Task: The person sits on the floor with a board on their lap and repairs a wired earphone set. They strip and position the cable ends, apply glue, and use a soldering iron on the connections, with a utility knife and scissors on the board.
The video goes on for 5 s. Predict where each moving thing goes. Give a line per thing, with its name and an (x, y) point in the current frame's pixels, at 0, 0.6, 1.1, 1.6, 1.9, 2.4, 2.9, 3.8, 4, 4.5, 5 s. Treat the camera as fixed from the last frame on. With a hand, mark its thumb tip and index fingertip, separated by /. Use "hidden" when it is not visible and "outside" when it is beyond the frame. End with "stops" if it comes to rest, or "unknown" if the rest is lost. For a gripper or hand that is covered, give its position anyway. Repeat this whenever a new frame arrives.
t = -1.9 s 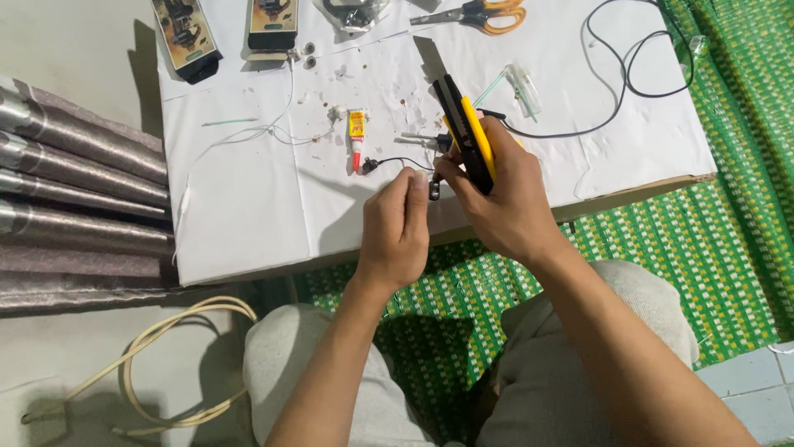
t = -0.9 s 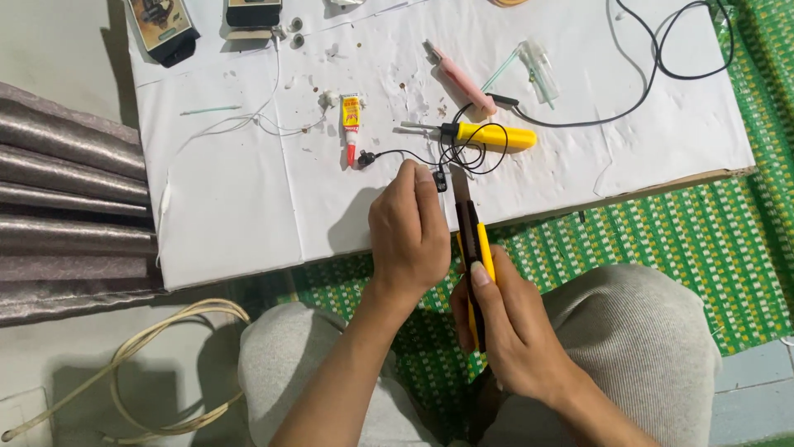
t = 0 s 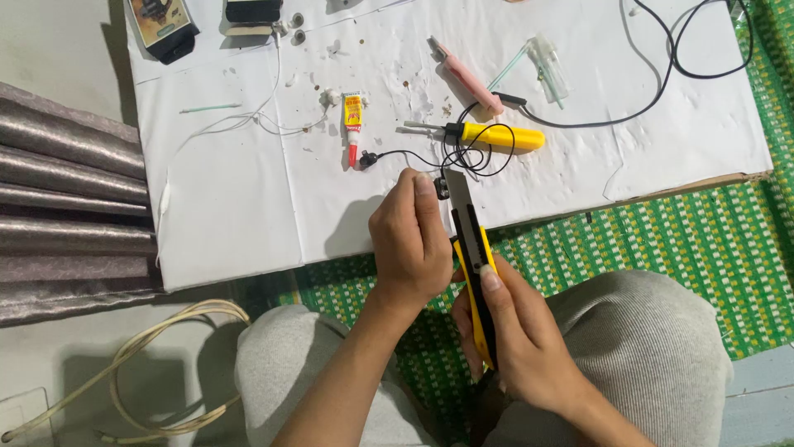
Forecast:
yellow and black utility knife: (476, 263) (542, 222) (558, 181) (560, 186) (557, 186) (559, 187) (553, 185) (555, 193) (558, 190) (553, 201) (538, 196)
black wired earphones: (442, 183) (454, 193) (468, 206) (470, 204) (469, 201) (468, 203) (465, 195) (474, 208) (475, 206) (473, 200) (458, 190)
left hand: (426, 184)/(434, 208) (441, 193)/(443, 212) (455, 203)/(455, 219) (461, 205)/(458, 227) (462, 208)/(457, 226) (459, 199)/(451, 227) (457, 205)/(451, 207) (458, 208)/(463, 211) (464, 209)/(467, 210) (476, 204)/(470, 212) (439, 179)/(449, 203)
right hand: (490, 275)/(453, 278) (504, 239)/(513, 237) (489, 214)/(524, 193) (491, 211)/(524, 193) (485, 211)/(519, 196) (481, 217)/(518, 203) (487, 203)/(514, 204) (490, 204)/(518, 203) (487, 206)/(519, 206) (488, 196)/(514, 207) (532, 190)/(517, 211)

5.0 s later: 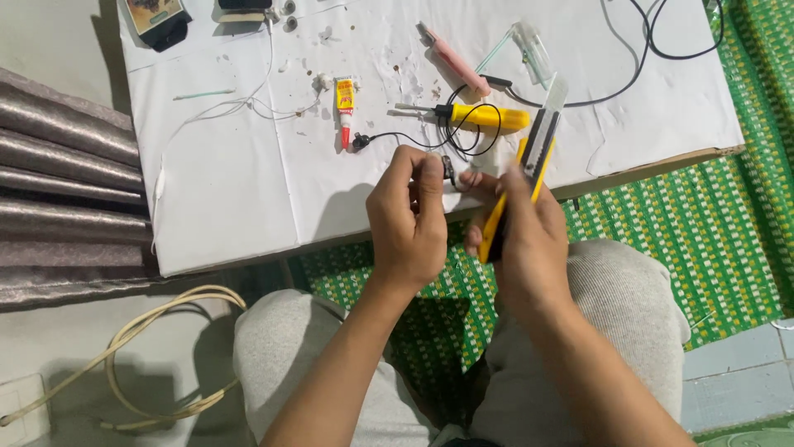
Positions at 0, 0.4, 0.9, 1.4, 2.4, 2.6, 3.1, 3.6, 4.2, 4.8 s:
yellow and black utility knife: (525, 174) (487, 220) (468, 228) (469, 232) (479, 230) (477, 237) (465, 233) (471, 234) (476, 236) (481, 240)
right hand: (519, 168)/(505, 190) (489, 237)/(471, 241) (466, 248)/(455, 260) (466, 250)/(462, 269) (480, 243)/(476, 271) (477, 249)/(473, 276) (464, 251)/(456, 268) (470, 249)/(466, 275) (467, 256)/(461, 268) (470, 250)/(461, 253)

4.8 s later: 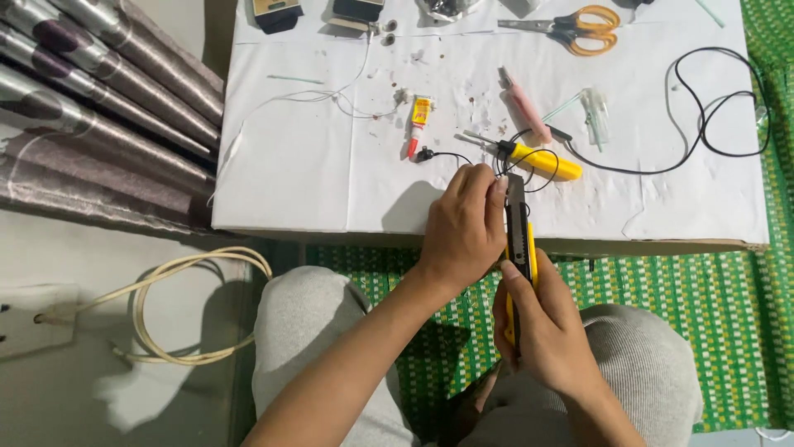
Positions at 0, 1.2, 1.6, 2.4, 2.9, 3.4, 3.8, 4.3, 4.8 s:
left hand: (502, 183)/(494, 191) (505, 175)/(486, 205) (496, 173)/(486, 203) (501, 177)/(489, 201) (501, 177)/(488, 203) (501, 177)/(490, 201) (507, 185)/(498, 201) (498, 173)/(490, 198) (493, 170)/(484, 195)
right hand: (509, 269)/(497, 270) (505, 270)/(499, 276) (491, 272)/(493, 280) (502, 272)/(498, 280) (505, 273)/(499, 281) (510, 274)/(502, 282) (526, 271)/(502, 262) (503, 276)/(501, 284) (498, 278)/(497, 287)

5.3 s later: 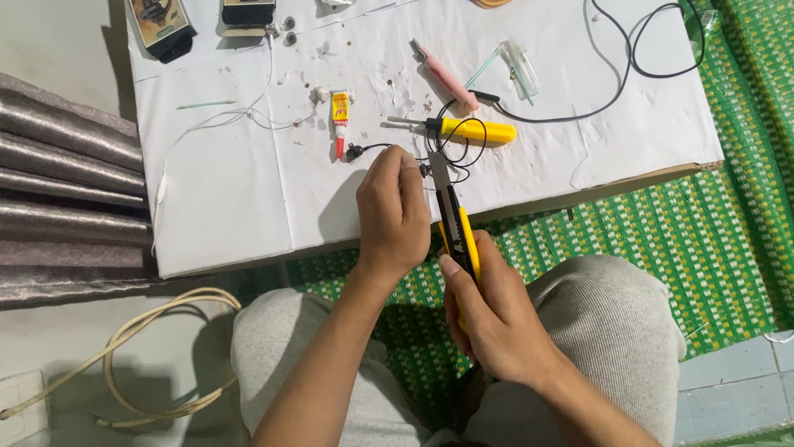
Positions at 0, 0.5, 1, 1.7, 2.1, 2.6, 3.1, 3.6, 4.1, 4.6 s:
yellow and black utility knife: (458, 245) (458, 244) (457, 244) (472, 239) (479, 244) (527, 196) (441, 107) (429, 106) (434, 109) (446, 107)
black wired earphones: (426, 169) (428, 169) (428, 169) (433, 169) (435, 169) (428, 158) (409, 121) (396, 113) (398, 120) (411, 122)
left hand: (410, 164)/(414, 183) (415, 159)/(414, 183) (415, 161)/(413, 185) (423, 166)/(421, 176) (426, 168)/(424, 176) (415, 144)/(418, 183) (392, 101)/(408, 149) (378, 107)/(399, 136) (387, 119)/(388, 111) (401, 123)/(397, 124)
right hand: (448, 266)/(446, 266) (448, 263)/(445, 266) (447, 264)/(446, 269) (463, 257)/(457, 264) (472, 255)/(458, 261) (495, 206)/(494, 215) (413, 135)/(427, 158) (412, 136)/(408, 145) (418, 129)/(420, 154) (429, 125)/(437, 155)

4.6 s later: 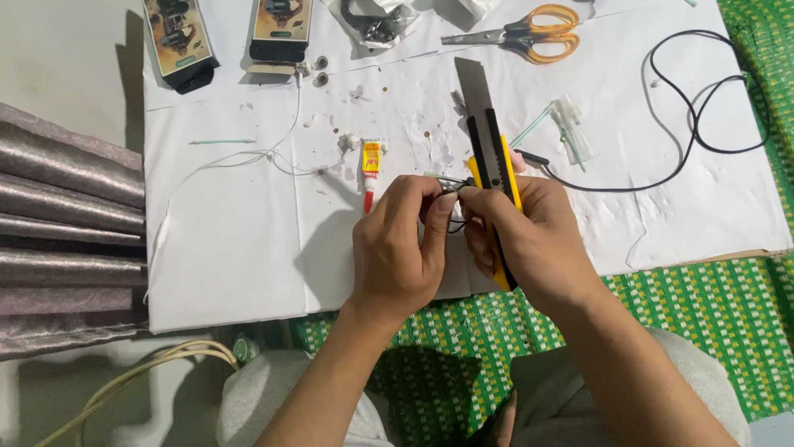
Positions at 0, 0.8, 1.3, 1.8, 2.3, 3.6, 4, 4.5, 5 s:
yellow and black utility knife: (494, 178) (503, 174) (504, 165) (507, 161) (516, 155) (489, 197) (499, 189) (475, 212) (478, 211)
black wired earphones: (454, 191) (462, 186) (459, 188) (468, 192) (467, 179) (446, 171) (424, 153) (417, 154) (432, 143)
left hand: (445, 194)/(439, 194) (450, 178)/(461, 200) (443, 180)/(458, 215) (450, 182)/(449, 238) (485, 197)/(468, 201) (428, 164)/(454, 168) (410, 165)/(429, 135) (394, 161)/(426, 156) (420, 158)/(440, 157)
right hand: (472, 194)/(480, 229) (479, 184)/(479, 223) (473, 181)/(471, 209) (481, 167)/(483, 203) (488, 161)/(486, 189) (465, 194)/(483, 182) (505, 188)/(476, 191) (481, 214)/(469, 240) (484, 216)/(474, 249)

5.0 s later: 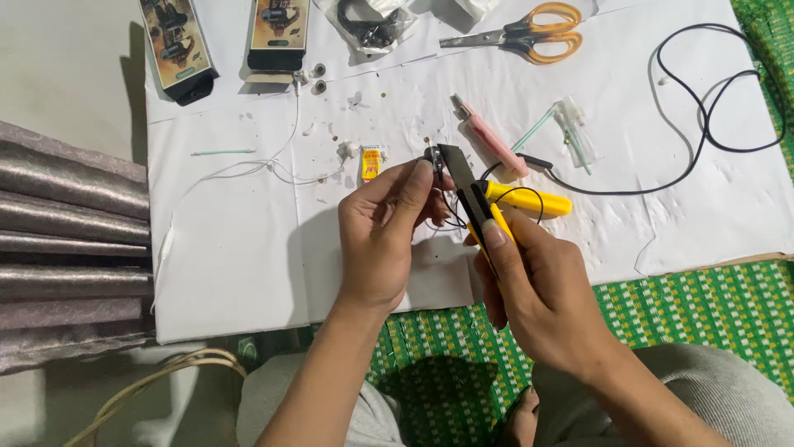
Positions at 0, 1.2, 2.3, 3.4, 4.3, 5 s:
yellow and black utility knife: (483, 226) (473, 225) (466, 230) (465, 250) stops
black wired earphones: (434, 160) (431, 173) (427, 173) (430, 177) (440, 189) (442, 192)
right hand: (489, 231)/(480, 264) (479, 226)/(472, 267) (463, 245)/(445, 256) (460, 251)/(446, 264) (453, 248)/(443, 260) (451, 245)/(449, 266)

